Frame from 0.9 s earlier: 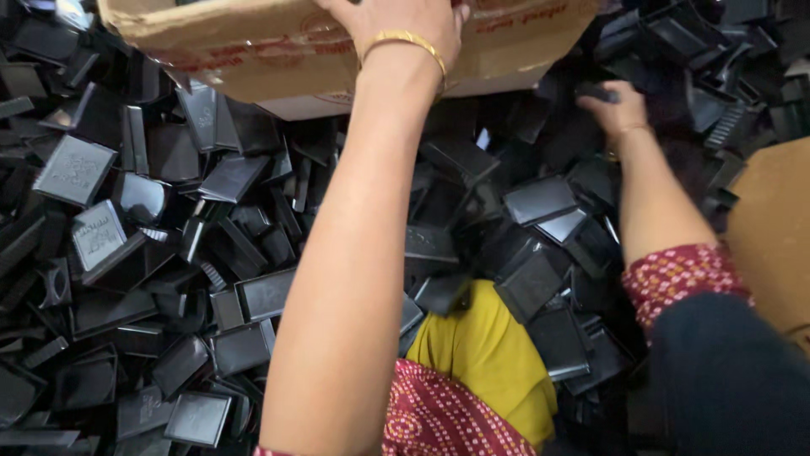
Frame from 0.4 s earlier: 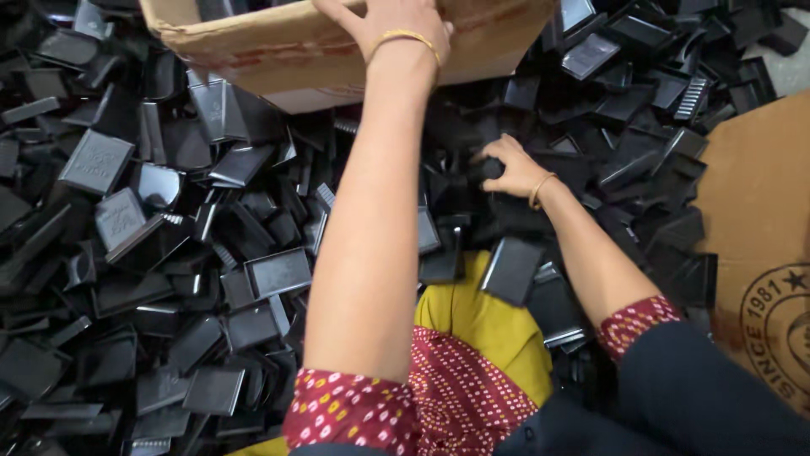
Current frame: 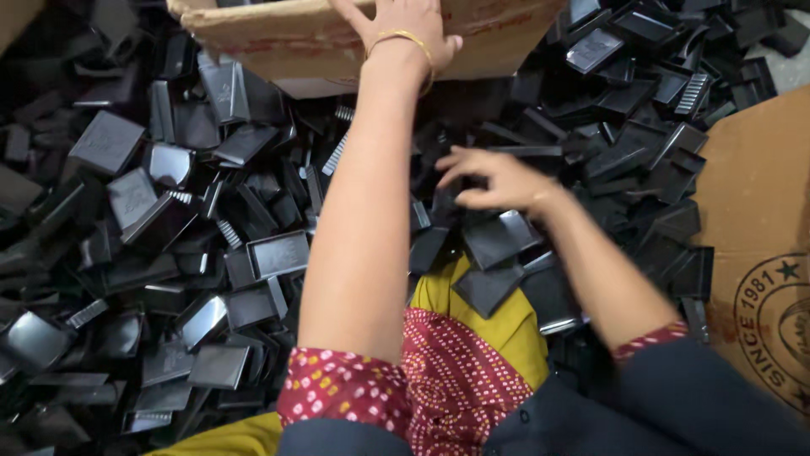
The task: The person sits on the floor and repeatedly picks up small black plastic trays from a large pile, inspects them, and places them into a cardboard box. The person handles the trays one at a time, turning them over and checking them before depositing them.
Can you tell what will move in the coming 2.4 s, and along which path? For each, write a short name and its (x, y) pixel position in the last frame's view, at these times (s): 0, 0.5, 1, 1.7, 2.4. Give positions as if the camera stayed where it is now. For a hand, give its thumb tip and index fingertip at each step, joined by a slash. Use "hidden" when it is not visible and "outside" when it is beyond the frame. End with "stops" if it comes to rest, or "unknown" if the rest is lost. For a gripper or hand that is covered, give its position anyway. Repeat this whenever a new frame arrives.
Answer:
black plastic tray with ribbed edge: hidden hidden hidden (450, 232) (426, 212)
right hand: (472, 197)/(459, 180) (523, 154)/(532, 144) (413, 218)/(404, 176) (451, 188)/(445, 183) (441, 177)/(415, 179)

